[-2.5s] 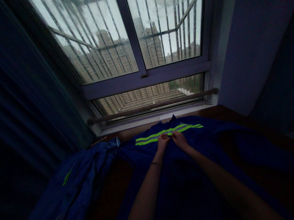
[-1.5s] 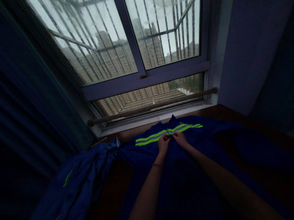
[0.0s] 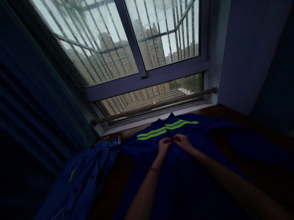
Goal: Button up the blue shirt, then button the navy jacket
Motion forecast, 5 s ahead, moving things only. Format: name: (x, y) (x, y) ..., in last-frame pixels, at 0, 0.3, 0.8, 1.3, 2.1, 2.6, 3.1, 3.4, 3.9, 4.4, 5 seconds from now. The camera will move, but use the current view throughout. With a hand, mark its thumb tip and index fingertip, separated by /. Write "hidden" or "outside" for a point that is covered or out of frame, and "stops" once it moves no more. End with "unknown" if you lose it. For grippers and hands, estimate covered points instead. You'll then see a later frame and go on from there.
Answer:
left hand: (171, 143)/(171, 140) (173, 144)/(172, 142) (173, 143)/(171, 142) (173, 143)/(172, 142) (174, 144)/(174, 140) (174, 144)/(174, 141) (174, 142)/(173, 144) (173, 143)/(172, 145) (173, 143)/(172, 145) (160, 137)/(160, 140) (156, 134)/(156, 136)
right hand: (175, 141)/(174, 141) (175, 141)/(174, 141) (174, 141)/(174, 140) (176, 141)/(175, 142) (175, 141)/(176, 140) (177, 140)/(177, 140) (178, 140)/(177, 141) (175, 140)/(177, 140) (178, 138)/(180, 139) (186, 125)/(189, 126) (179, 148)/(178, 148)

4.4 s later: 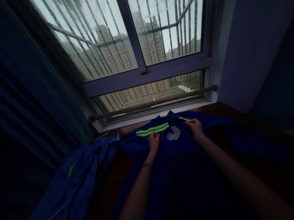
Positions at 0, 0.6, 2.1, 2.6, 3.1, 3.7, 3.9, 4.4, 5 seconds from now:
left hand: (159, 134)/(159, 137) (155, 131)/(155, 133) (176, 147)/(174, 145) (175, 146)/(173, 145) (172, 148)/(171, 147) (173, 144)/(172, 143) (174, 145)/(171, 142) (173, 148)/(174, 146) (174, 147)/(174, 146)
right hand: (185, 122)/(188, 123) (178, 145)/(177, 145) (176, 145)/(177, 144) (177, 144)/(177, 144) (173, 145)/(175, 145) (175, 142)/(176, 143) (175, 142)/(175, 143) (175, 144)/(176, 146) (174, 143)/(175, 146)

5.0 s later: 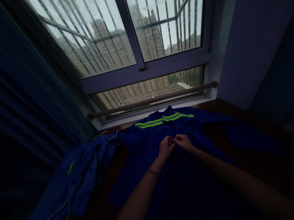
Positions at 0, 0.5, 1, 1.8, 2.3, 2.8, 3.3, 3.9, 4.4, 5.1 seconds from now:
left hand: (173, 143)/(173, 142) (162, 134)/(159, 134) (180, 150)/(177, 149) (175, 144)/(173, 142) (175, 144)/(174, 144) (176, 145)/(175, 142) (177, 146)/(176, 144) (163, 135)/(160, 134) (177, 147)/(174, 145) (174, 149)/(173, 146)
right hand: (173, 140)/(175, 142) (177, 129)/(178, 132) (183, 119)/(184, 121) (178, 142)/(178, 142) (179, 144)/(180, 146) (178, 142)/(178, 144) (181, 137)/(181, 138) (185, 132)/(186, 133) (182, 136)/(182, 135) (176, 146)/(177, 145)

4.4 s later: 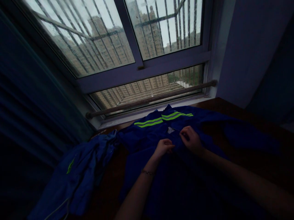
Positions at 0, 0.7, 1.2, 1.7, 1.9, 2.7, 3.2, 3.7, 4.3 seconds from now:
left hand: (176, 146)/(173, 144) (173, 148)/(172, 145) (171, 150)/(171, 147) (176, 149)/(177, 149) (177, 150)/(178, 151) (175, 145)/(173, 145) (175, 145)/(174, 146) (174, 145)/(173, 147) (172, 145)/(157, 130)
right hand: (181, 135)/(181, 135) (175, 145)/(176, 145) (175, 148)/(177, 149) (176, 144)/(177, 146) (175, 144)/(176, 147) (177, 142)/(177, 143) (176, 143)/(176, 144) (178, 138)/(178, 140) (184, 137)/(182, 130)

